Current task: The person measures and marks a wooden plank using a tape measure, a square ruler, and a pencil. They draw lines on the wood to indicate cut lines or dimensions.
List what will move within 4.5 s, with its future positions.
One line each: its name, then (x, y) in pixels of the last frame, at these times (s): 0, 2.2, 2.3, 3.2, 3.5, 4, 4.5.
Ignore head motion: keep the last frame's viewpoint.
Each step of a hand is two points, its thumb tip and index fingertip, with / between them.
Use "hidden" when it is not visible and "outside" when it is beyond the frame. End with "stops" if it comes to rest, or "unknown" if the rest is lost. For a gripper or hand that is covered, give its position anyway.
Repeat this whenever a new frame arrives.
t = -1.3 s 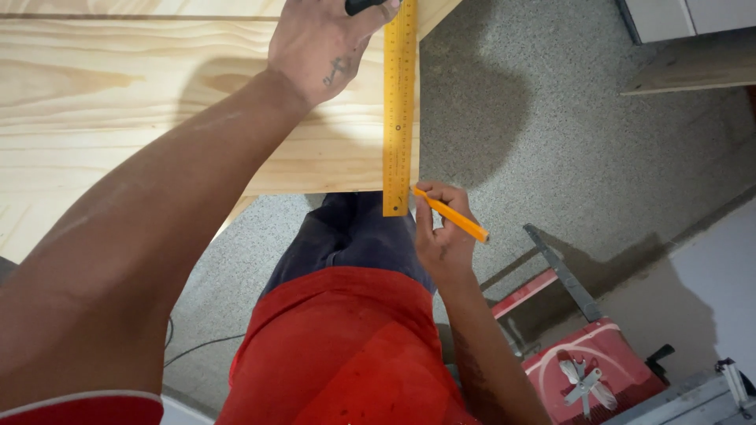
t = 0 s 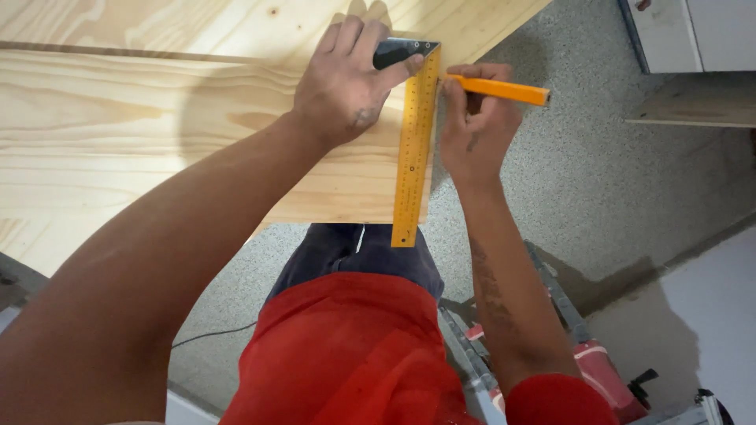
yellow try square with black handle: (416, 130) (419, 139) (424, 129) outside outside outside outside
orange carpenter pencil: (499, 90) (465, 283) (468, 274) (528, 143) outside outside outside
left hand: (396, 61)/(425, 55) (387, 68)/(403, 69) unknown
right hand: (450, 76)/(459, 75) (434, 267)/(443, 257) (438, 259)/(446, 253) (490, 164)/(485, 168) outside outside outside

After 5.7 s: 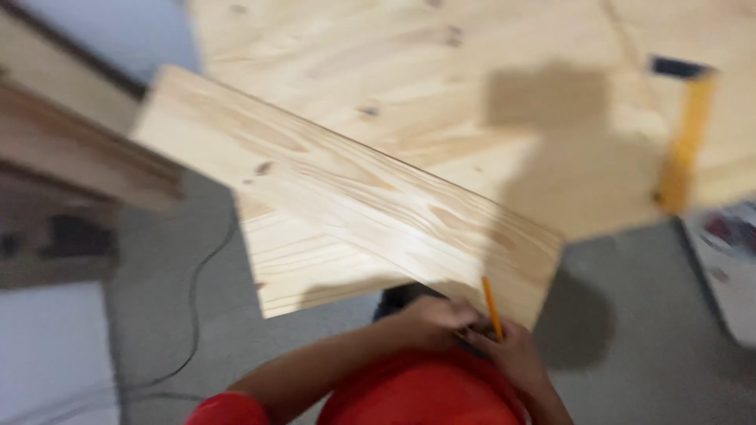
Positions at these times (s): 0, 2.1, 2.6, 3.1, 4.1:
orange carpenter pencil: (491, 307) hidden hidden (668, 390) (539, 282)
pine plank: (337, 195) (377, 138) (434, 232) (488, 321) (358, 205)
left hand: (470, 338)/(473, 327) (402, 265)/(404, 262) unknown

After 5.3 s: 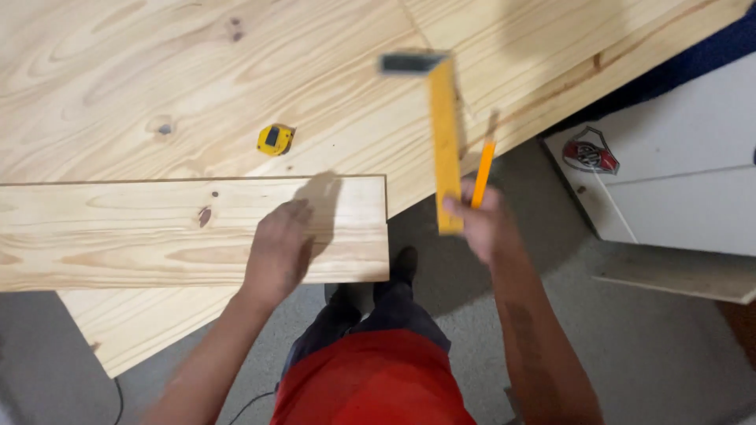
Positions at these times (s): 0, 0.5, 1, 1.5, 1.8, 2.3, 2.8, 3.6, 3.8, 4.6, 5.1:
yellow try square with black handle: (444, 124) (319, 338) (360, 239) (370, 233) (366, 236) (357, 213) (358, 185) (355, 183) stops
orange carpenter pencil: (483, 172) (454, 343) (393, 281) (399, 279) (427, 279) (419, 269) (439, 241) (417, 240) (423, 232) (410, 230) (399, 198)
left hand: (311, 234)/(313, 208) (298, 307)/(292, 305) (355, 313)/(357, 272) (353, 307)/(373, 275) (352, 307)/(373, 270) (346, 290)/(368, 247) (351, 263)/(370, 217) (347, 262)/(368, 216) stops
right hand: (442, 204)/(442, 198) (406, 357)/(398, 337) (371, 297)/(369, 295) (376, 295)/(376, 294) (410, 286)/(404, 294) (407, 267)/(399, 279) (414, 238)/(419, 234) (391, 230)/(398, 228) (394, 229)/(400, 225) (381, 226)/(388, 225) (375, 192)/(377, 195)

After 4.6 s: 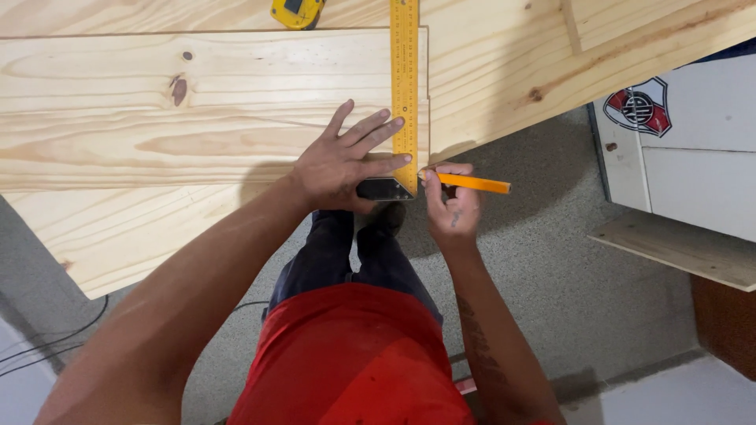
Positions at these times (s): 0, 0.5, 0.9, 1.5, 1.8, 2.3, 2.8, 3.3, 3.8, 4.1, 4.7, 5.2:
yellow try square with black handle: (405, 109) (405, 105) (403, 106) (403, 105) (404, 105) (405, 106) (402, 112) (516, 5) outside stops
orange carpenter pencil: (465, 182) (458, 138) (465, 2) (473, 7) (462, 17) (445, 206) (424, 174) (578, 53) (445, 53) (474, 10) (457, 24) (465, 36)
yellow tape measure: (297, 11) (297, 11) (297, 11) (297, 11) (297, 11) (297, 11) (297, 11) outside (390, 80) (281, 57) (54, 49) (71, 30)
left hand: (371, 207)/(411, 161) (369, 204)/(408, 160) (368, 210)/(406, 158) (371, 206)/(406, 155) (369, 210)/(408, 153) (373, 207)/(412, 155) (384, 207)/(409, 192) (327, 17)/outside (408, 94)/(402, 61) (294, 72)/(300, 62) (72, 83)/(81, 82) (171, 42)/(166, 33)
right hand: (429, 172)/(437, 171) (427, 125)/(430, 130) (427, 4)/(430, 14) (431, 7)/(432, 14) (427, 11)/(430, 19) (422, 204)/(428, 211) (408, 191)/(400, 191) (556, 73)/(556, 83) (409, 86)/(412, 76) (441, 54)/(440, 50) (465, 49)/(450, 45) (480, 53)/(455, 45)

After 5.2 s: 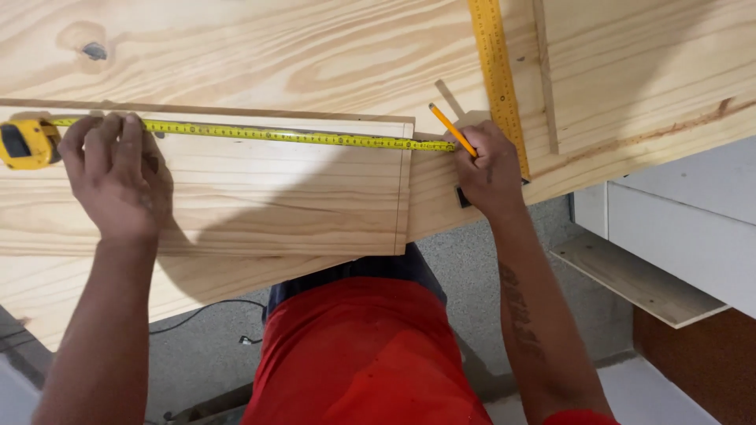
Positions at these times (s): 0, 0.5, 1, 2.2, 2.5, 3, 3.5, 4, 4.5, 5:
orange carpenter pencil: (454, 131) (441, 149) (412, 168) (409, 167) (409, 166) (408, 172) (430, 193) (390, 144) (231, 125) (220, 121)
yellow tape measure: (28, 143) (52, 152) (76, 151) (91, 140) (98, 138) (56, 141) (24, 149) (21, 148) (12, 144) outside
left hand: (143, 126)/(138, 117) (158, 134)/(141, 125) (162, 135)/(147, 126) (156, 135)/(162, 128) (155, 129)/(167, 125) (160, 132)/(156, 132) (157, 130)/(153, 128) (159, 133)/(152, 123) (154, 134)/(148, 125) (113, 128)/(121, 124)
right hand: (466, 151)/(443, 136) (449, 147)/(438, 130) (432, 145)/(421, 136) (435, 139)/(420, 133) (431, 139)/(419, 132) (423, 141)/(419, 133) (427, 174)/(424, 158) (346, 139)/(358, 135) (191, 128)/(200, 121) (181, 123)/(202, 117)

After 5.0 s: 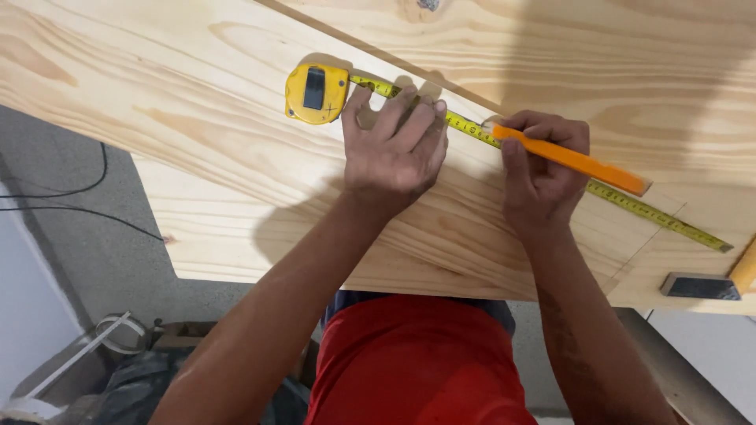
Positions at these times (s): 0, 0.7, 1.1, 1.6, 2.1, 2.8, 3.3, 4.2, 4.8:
orange carpenter pencil: (567, 158) (562, 160) (561, 159) (560, 159) (637, 251) (596, 337) (599, 341) stops
yellow tape measure: (317, 92) (315, 92) (314, 92) (312, 92) (318, 92) (332, 250) (342, 284) (354, 293) (356, 302)
left hand: (441, 119)/(443, 113) (438, 118)/(441, 108) (436, 118)/(441, 107) (436, 118)/(437, 109) (440, 124)/(441, 115) (393, 239)/(393, 229) (387, 245)/(386, 239) (382, 234)/(373, 232) (381, 232)/(375, 227)
right hand: (509, 137)/(532, 139) (508, 136)/(527, 140) (506, 136)/(527, 139) (504, 136)/(525, 140) (659, 228)/(651, 207) (592, 317)/(598, 308) (596, 319)/(597, 314) (594, 324)/(600, 319) (596, 326)/(599, 316)

